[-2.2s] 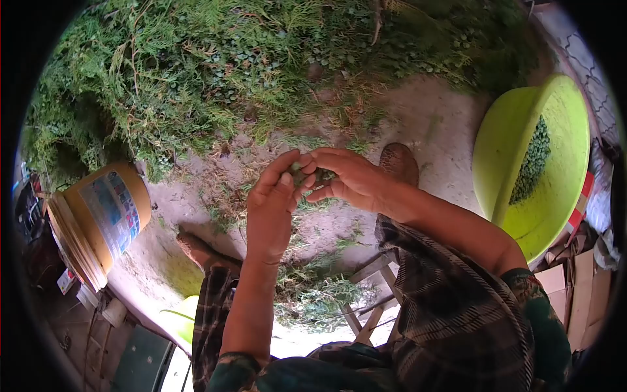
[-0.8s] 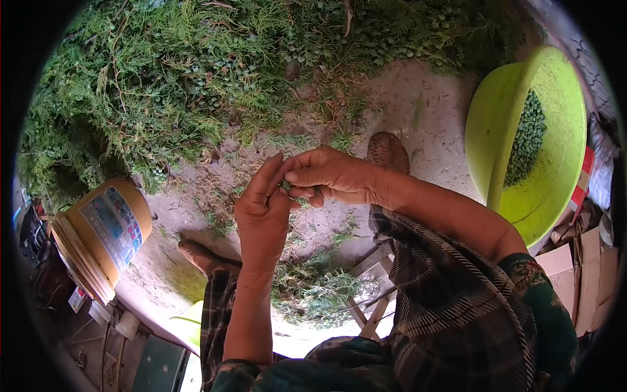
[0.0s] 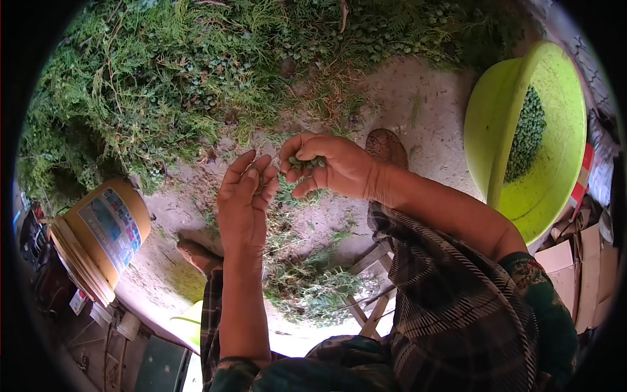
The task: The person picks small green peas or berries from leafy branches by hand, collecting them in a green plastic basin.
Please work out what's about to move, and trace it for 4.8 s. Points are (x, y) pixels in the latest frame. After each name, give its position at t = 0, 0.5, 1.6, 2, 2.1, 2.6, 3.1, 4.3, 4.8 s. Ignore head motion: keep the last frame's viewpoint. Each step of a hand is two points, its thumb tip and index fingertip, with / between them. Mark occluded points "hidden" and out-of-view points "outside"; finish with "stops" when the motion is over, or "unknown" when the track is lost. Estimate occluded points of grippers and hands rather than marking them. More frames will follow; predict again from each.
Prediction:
handful of green berries: (308, 164) (298, 172) (310, 180) (309, 161) hidden hidden hidden hidden (339, 179)
small cypress sprig with berries: hidden hidden (199, 180) (240, 157) (253, 159) (272, 166) (278, 176) (273, 206) hidden
left hand: (249, 168)/(252, 154) (262, 182)/(263, 166) (189, 180)/(190, 160) (244, 164)/(240, 136) (259, 165)/(253, 135) (280, 173)/(277, 143) (278, 173)/(272, 145) (267, 187)/(274, 173) (266, 198)/(256, 199)
right hand: (296, 147)/(287, 163) (287, 151)/(280, 167) (289, 160)/(295, 174) (285, 137)/(289, 154) (281, 146)/(281, 154) (282, 157)/(283, 155) (304, 131)/(307, 144) (325, 188)/(322, 185) (313, 165)/(319, 174)

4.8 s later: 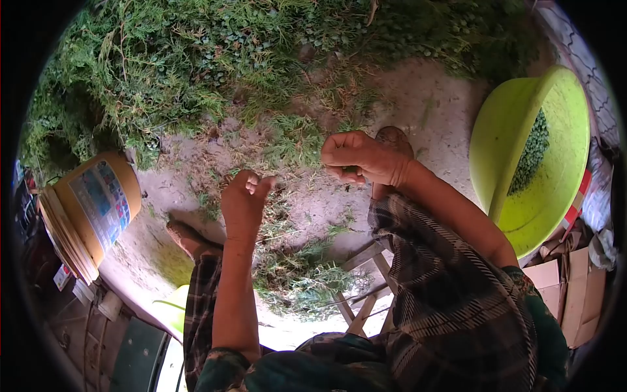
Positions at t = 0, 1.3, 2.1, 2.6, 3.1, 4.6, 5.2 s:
handful of green berries: (350, 171) (361, 150) (323, 163) (333, 154) (318, 163) (331, 167) (329, 175)
left hand: (268, 183)/(258, 184) (313, 224)/(315, 218) (280, 159)/(277, 148) (195, 121)/(189, 119) (268, 156)/(266, 153) (203, 140)/(199, 135) (232, 122)/(205, 106)
right hand: (325, 154)/(329, 164) (353, 123)/(347, 139) (318, 136)/(310, 153) (322, 132)/(320, 146) (310, 137)/(304, 151) (323, 144)/(315, 162) (317, 152)/(312, 171)

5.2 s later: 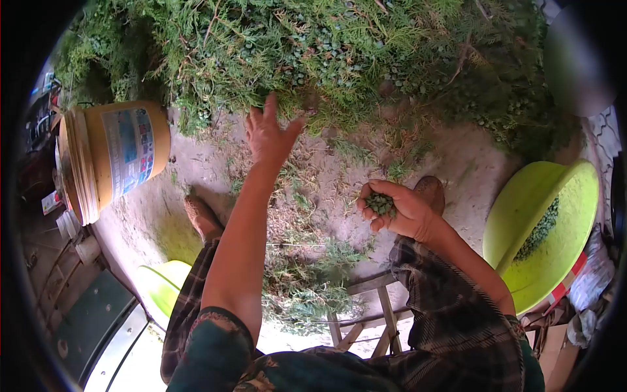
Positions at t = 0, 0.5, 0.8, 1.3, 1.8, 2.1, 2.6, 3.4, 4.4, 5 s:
long leafy cypress sprig: hidden hidden (284, 93) (290, 137) (359, 194) (352, 211) hidden hidden hidden hidden
small green berry cluster: hidden hidden hidden hidden hidden hidden hidden hidden (285, 82) (315, 137)
left hand: (297, 124)/(276, 99) (297, 179)/(297, 164) (287, 102)/(274, 100) (283, 137)/(283, 128) (362, 183)/(356, 173) (360, 198)/(354, 189) (305, 180)/(309, 173) (286, 95)/(282, 89) (285, 90)/(284, 87) (308, 130)/(313, 111)
right hand: (376, 181)/(367, 197) (383, 178)/(372, 192) (384, 173)/(373, 189) (584, 216)/(584, 211) (367, 183)/(367, 173) (365, 200)/(361, 197) (394, 185)/(385, 189) (382, 177)/(370, 187) (386, 161)/(381, 176) (376, 159)/(366, 159)

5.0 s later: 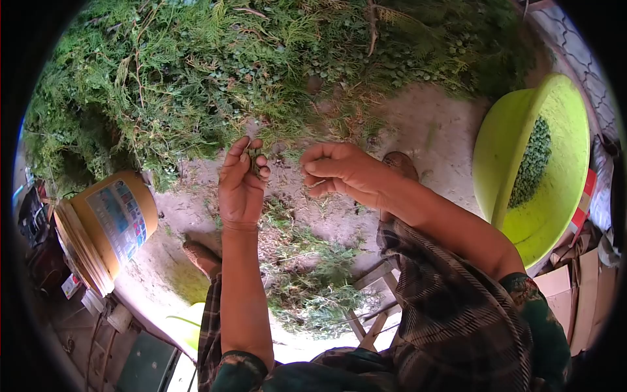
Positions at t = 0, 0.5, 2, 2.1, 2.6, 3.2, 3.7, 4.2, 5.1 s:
handful of green berries: hidden hidden hidden hidden (333, 159) (335, 178) stops
small green berry cluster: (254, 161) (294, 162) hidden hidden hidden hidden hidden hidden hidden
left hand: (244, 157)/(244, 138) (289, 164)/(289, 143) (239, 114)/(232, 104) (241, 119)/(234, 107) (262, 149)/(264, 134) (253, 123)/(251, 119) (254, 134)/(251, 127) (258, 148)/(258, 145) (234, 129)/(226, 121)
right hand: (309, 163)/(305, 164) (303, 165)/(302, 169) (330, 128)/(325, 121) (332, 129)/(326, 122) (322, 140)/(313, 148) (320, 157)/(318, 174) (325, 155)/(316, 166) (325, 158)/(317, 173) (327, 160)/(318, 172)

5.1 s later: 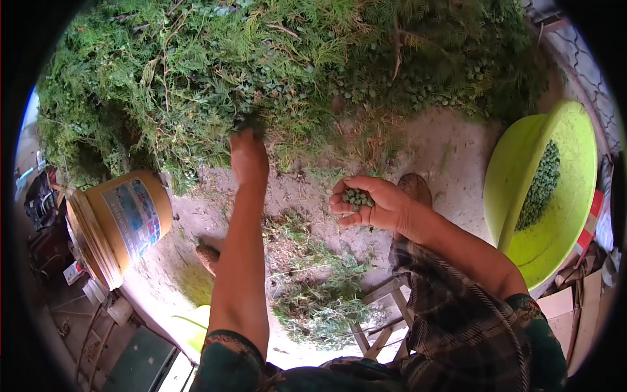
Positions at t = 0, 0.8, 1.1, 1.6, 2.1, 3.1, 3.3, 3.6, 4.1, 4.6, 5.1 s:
handful of green berries: (358, 199) (352, 209) (334, 194) (375, 195) (379, 193) (387, 189) (379, 195) (359, 205) hidden hidden hidden
feathery cypress sprig with berries: (249, 125) (267, 191) (298, 193) (316, 189) (323, 198) hidden hidden hidden hidden hidden hidden
green cypress sprig: hidden hidden hidden hidden hidden (246, 170) (253, 173) (260, 179) (263, 165) (289, 171) (307, 198)
left hand: (258, 141)/(250, 133) (256, 199)/(246, 190) (290, 201)/(278, 192) (301, 199)/(292, 192) (325, 202)/(318, 192) (249, 185)/(245, 179) (252, 190)/(249, 183) (260, 196)/(259, 188) (271, 175)/(263, 174) (291, 188)/(289, 185) (306, 202)/(309, 200)
right hand: (349, 179)/(339, 190) (337, 188)/(339, 205) (314, 198)/(321, 198) (361, 177)/(356, 180) (331, 206)/(337, 207) (379, 163)/(375, 177) (370, 168)/(367, 182) (339, 184)/(341, 195) (547, 165)/(552, 146) (340, 189)/(342, 183) (345, 194)/(337, 200)

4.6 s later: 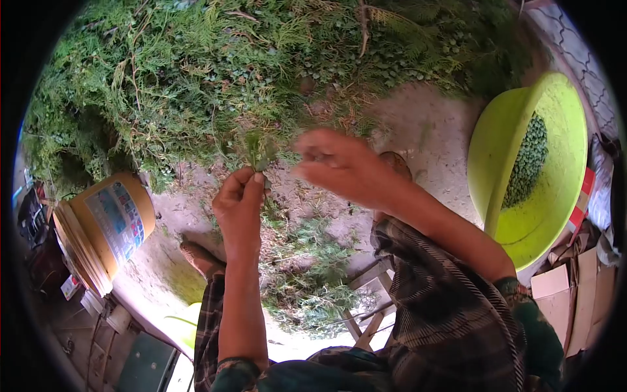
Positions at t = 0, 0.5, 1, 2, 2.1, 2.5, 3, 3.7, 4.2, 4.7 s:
handful of green berries: hidden (306, 178) hidden hidden hidden (324, 192) (328, 194) (329, 191) (332, 188) (334, 186)
green cypress sprig: (256, 157) (274, 182) (285, 184) hidden hidden hidden hidden hidden hidden hidden
thin cypress sprig: hidden hidden hidden hidden hidden hidden hidden (214, 152) (224, 181) (206, 161)
left hand: (258, 174)/(257, 171) (272, 186)/(276, 184) (273, 205)/(271, 197) (241, 177)/(239, 173) (239, 180)/(238, 175) (232, 146)/(228, 140) (206, 173)/(204, 171) (216, 165)/(211, 156) (220, 204)/(221, 193) (213, 172)/(206, 167)
right hand: (305, 170)/(308, 164) (311, 175)/(304, 182) (304, 212)/(309, 222) (309, 181)/(317, 202) (309, 179)/(318, 201) (312, 171)/(308, 188) (315, 180)/(312, 195) (316, 174)/(313, 192) (320, 171)/(316, 189) (322, 170)/(319, 187)

